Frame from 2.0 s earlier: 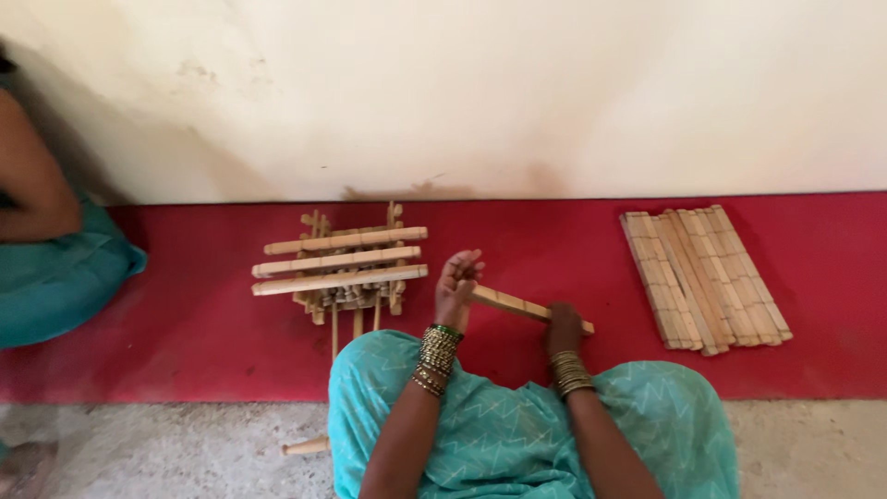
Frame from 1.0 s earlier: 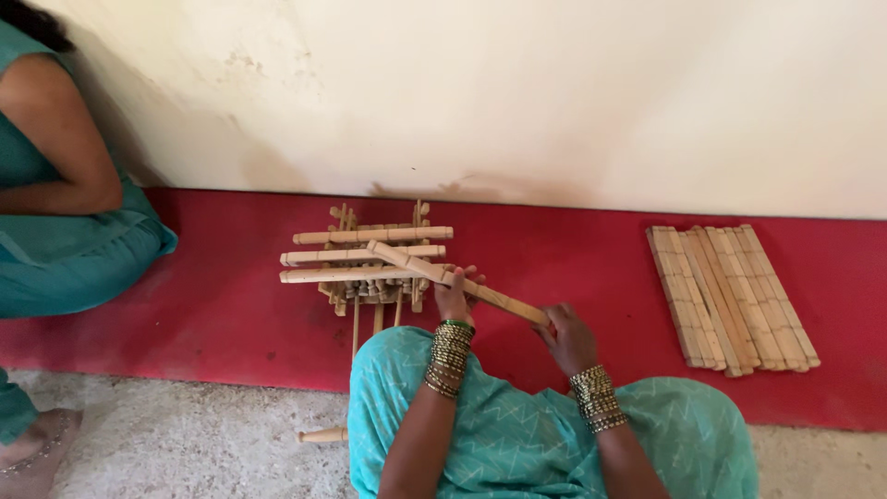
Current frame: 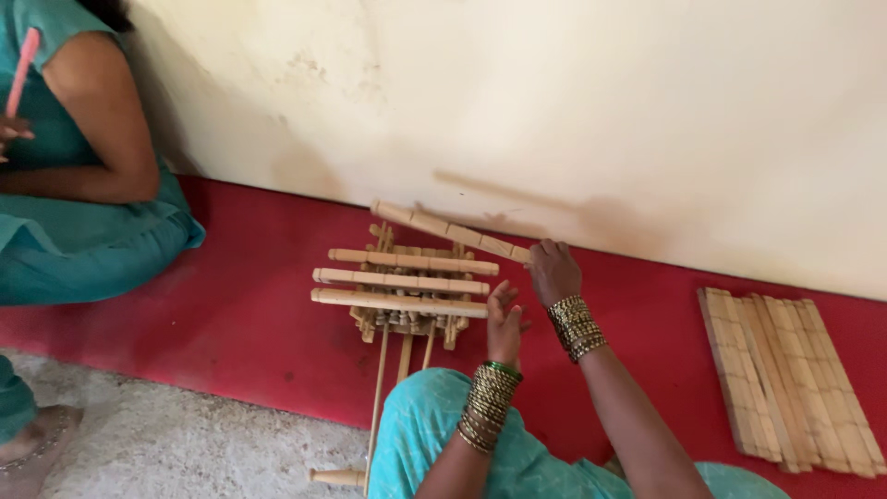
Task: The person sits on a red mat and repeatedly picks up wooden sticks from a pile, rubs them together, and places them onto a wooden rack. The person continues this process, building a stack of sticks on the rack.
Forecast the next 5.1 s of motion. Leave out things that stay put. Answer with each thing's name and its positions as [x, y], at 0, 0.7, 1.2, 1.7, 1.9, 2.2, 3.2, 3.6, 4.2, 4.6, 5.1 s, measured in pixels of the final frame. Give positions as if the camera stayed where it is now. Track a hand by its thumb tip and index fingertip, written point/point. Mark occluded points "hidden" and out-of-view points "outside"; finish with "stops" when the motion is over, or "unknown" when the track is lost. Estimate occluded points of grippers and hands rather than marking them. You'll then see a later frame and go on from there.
wooden stick bundle: [457, 233] [435, 239] [440, 248] stops
wooden stick bundle: [725, 370] [725, 370] [725, 370] [721, 360] [706, 362] [617, 321] [572, 365] [542, 362] [538, 361] [492, 306] [443, 276]
left hand: [519, 309]/[509, 284] [506, 299]/[492, 277] [509, 305]/[494, 284] [522, 322]/[507, 302] [525, 324]/[511, 304] [536, 324]/[520, 305] [526, 313]/[536, 282] [499, 303]/[515, 303] [473, 300]/[505, 302] [482, 298]/[485, 285] [452, 286]/[444, 278]
right hand: [523, 264]/[533, 255] [503, 234]/[499, 219] [644, 317]/[645, 317] [722, 401]/[745, 411] [700, 407]/[717, 404] [644, 369]/[652, 360] [519, 331]/[525, 306] [588, 383]/[585, 368] [580, 386]/[579, 380] [557, 366]/[561, 355] [528, 316]/[528, 296]

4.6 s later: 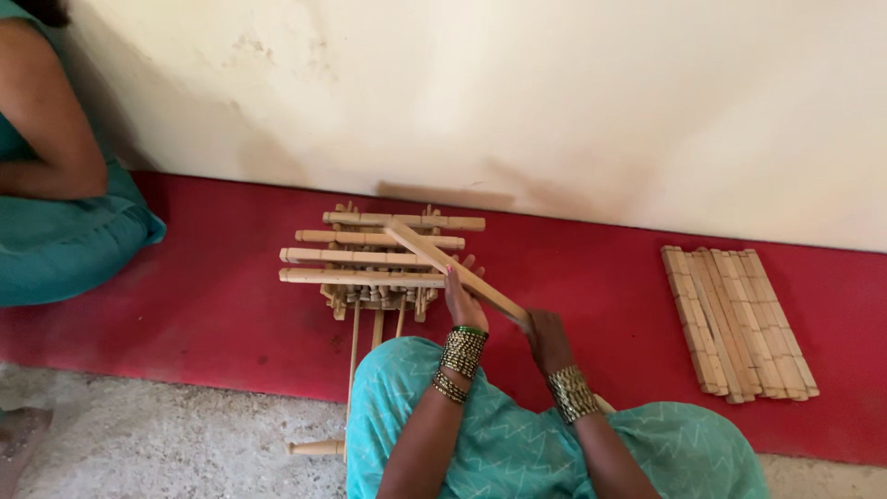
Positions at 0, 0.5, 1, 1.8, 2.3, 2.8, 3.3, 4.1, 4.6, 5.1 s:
wooden stick bundle: [459, 273] [409, 247] [394, 234] [392, 244] stops
wooden stick bundle: [692, 320] [692, 320] [692, 320] [692, 320] [682, 314] [620, 292] [511, 312] [578, 342] [572, 292] [513, 282]
left hand: [447, 264]/[451, 254] [418, 256]/[412, 250] [416, 246]/[422, 239] [407, 252]/[410, 246] [439, 263]/[425, 259] [482, 274]/[461, 259] [453, 264]/[463, 243] [533, 305]/[533, 273] [554, 326]/[536, 267] [531, 300]/[524, 288]
right hand: [519, 321]/[523, 311] [489, 277]/[488, 258] [471, 235]/[463, 219] [579, 303]/[578, 306] [678, 346]/[698, 358] [616, 339]/[628, 328] [558, 339]/[555, 325] [510, 312]/[512, 303] [554, 279]/[561, 279] [496, 330]/[503, 319]

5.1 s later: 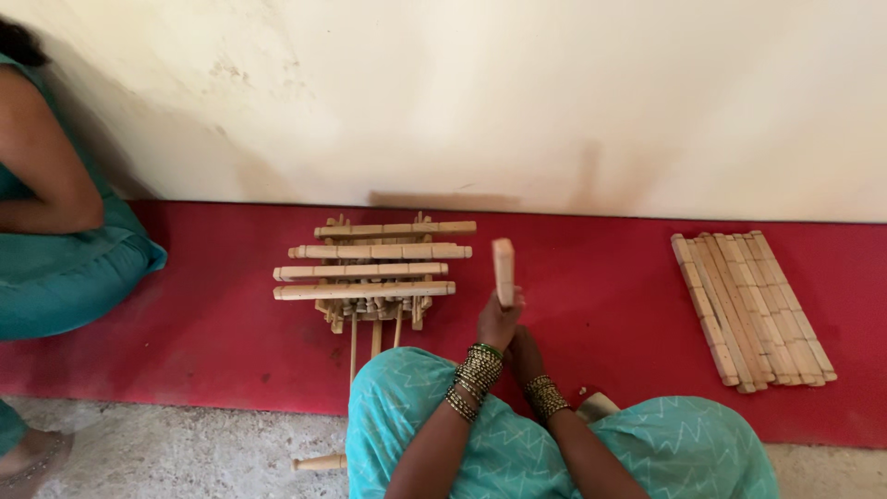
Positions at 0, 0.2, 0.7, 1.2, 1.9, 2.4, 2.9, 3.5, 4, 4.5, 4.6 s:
wooden stick bundle: [504, 281] [464, 277] [414, 279] [369, 277] [354, 280] stops
wooden stick bundle: [703, 309] [703, 309] [703, 309] [703, 309] [703, 309] [703, 295] [687, 310] [651, 286] [600, 341] [562, 311] [564, 311]
left hand: [524, 299]/[516, 287] [487, 272]/[482, 261] [410, 268]/[401, 262] [376, 272]/[373, 266] [367, 277]/[356, 282] [385, 278]/[361, 277] [384, 282]/[364, 284] [420, 279]/[394, 271] [563, 361]/[557, 317] [563, 343]/[564, 321] [560, 345]/[557, 322]
right hand: [489, 332]/[497, 319] [503, 324]/[509, 312] [503, 307]/[501, 290] [461, 265]/[450, 249] [485, 270]/[476, 267] [697, 315]/[707, 321] [688, 336]/[712, 349] [670, 329]/[686, 318] [626, 307]/[632, 307] [598, 280]/[587, 272] [564, 284]/[568, 278]

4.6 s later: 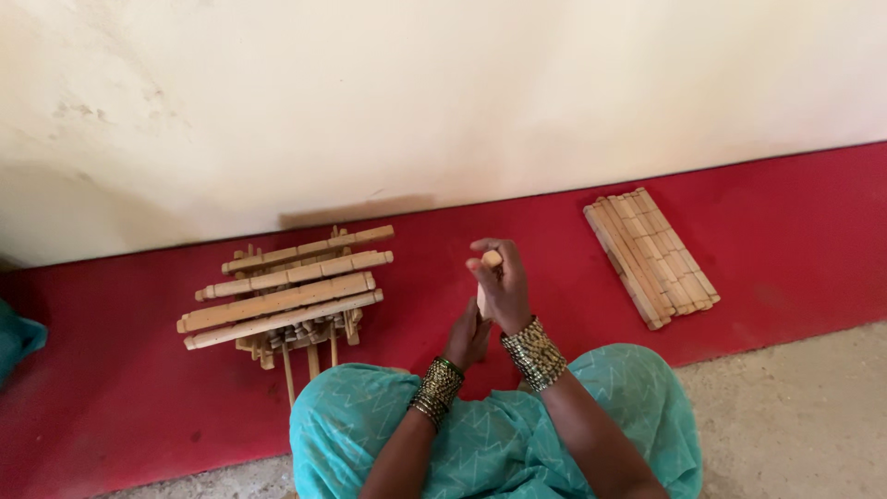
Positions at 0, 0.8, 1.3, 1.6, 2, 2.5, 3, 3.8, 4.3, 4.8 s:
wooden stick bundle: [486, 286] [437, 291] [420, 311] [427, 291] [359, 293] [276, 283] [277, 264] [302, 235] stops
left hand: [491, 318]/[485, 298] [425, 291]/[425, 267] [410, 284]/[408, 268] [453, 300]/[444, 288] [366, 282]/[353, 277] [283, 269]/[273, 273] [287, 248]/[279, 252] [325, 262]/[287, 253] [326, 259]/[314, 243] [330, 217]/[340, 197]
right hand: [476, 258]/[480, 253] [427, 290]/[438, 283] [435, 322]/[446, 317] [444, 332]/[457, 319] [464, 324]/[479, 323] [466, 326]/[481, 327] [466, 326]/[478, 327] [525, 282]/[530, 286] [568, 278]/[583, 272] [508, 326]/[522, 288]

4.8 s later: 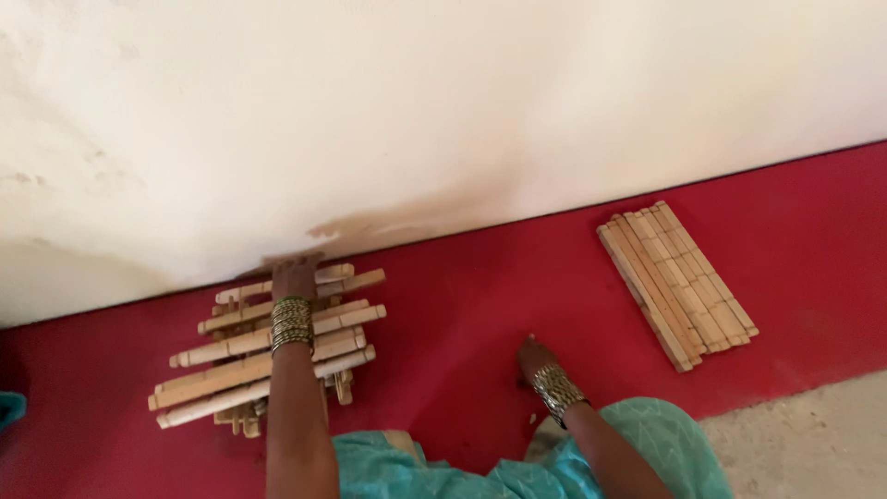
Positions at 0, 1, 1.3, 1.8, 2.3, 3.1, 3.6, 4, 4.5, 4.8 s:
wooden stick bundle: [286, 284] [258, 314] [262, 322] [258, 324] [258, 339] stops
wooden stick bundle: hidden hidden hidden [647, 295] [647, 295] [649, 292] [643, 276] [587, 353] [533, 326] [492, 356]
left hand: [310, 271]/[321, 247] [312, 297]/[317, 265] [329, 299]/[329, 280] [352, 304]/[318, 279] [434, 393]/[409, 347] [445, 442]/[451, 393] [441, 434]/[456, 386] [448, 430]/[450, 385] [474, 401]/[469, 359] [500, 406]/[478, 356]
right hand: [516, 375]/[531, 329] [515, 387]/[532, 329] [514, 388]/[531, 330] [513, 385]/[529, 334] [537, 381]/[543, 380] [666, 364]/[692, 351] [674, 318]/[697, 316] [595, 320]/[614, 314] [515, 339]/[528, 324] [485, 367]/[494, 337]

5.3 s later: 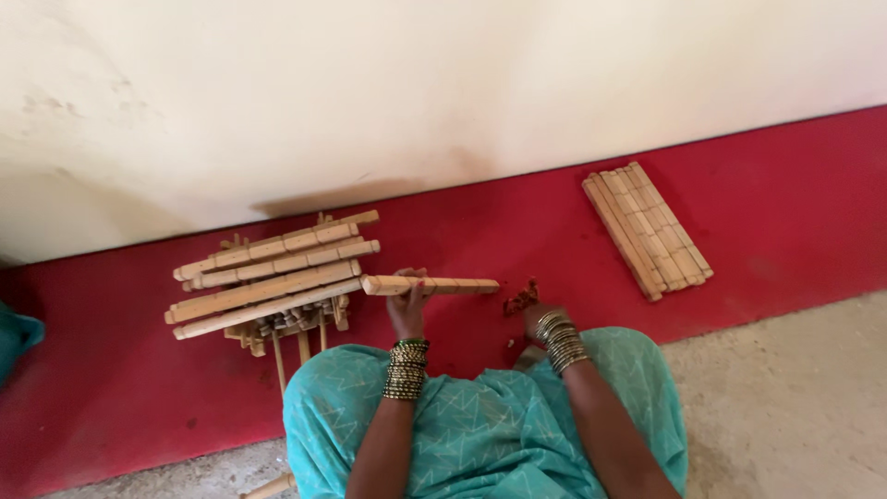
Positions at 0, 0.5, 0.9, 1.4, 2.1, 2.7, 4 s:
wooden stick bundle: [430, 286] [431, 288] [431, 286] [440, 297] [323, 269] [276, 254] [276, 254]
wooden stick bundle: [621, 238] [621, 238] [621, 238] [621, 238] [621, 238] [621, 238] [617, 221]
left hand: [422, 275]/[414, 263] [413, 278]/[400, 265] [407, 282]/[387, 264] [460, 299]/[447, 272] [321, 253]/[320, 252] [284, 269]/[256, 265] [338, 271]/[304, 256]
right hand: [517, 323]/[524, 314] [492, 305]/[494, 285] [496, 287]/[493, 279] [467, 299]/[454, 283] [482, 292]/[476, 289] [503, 283]/[495, 281] [642, 234]/[654, 234]

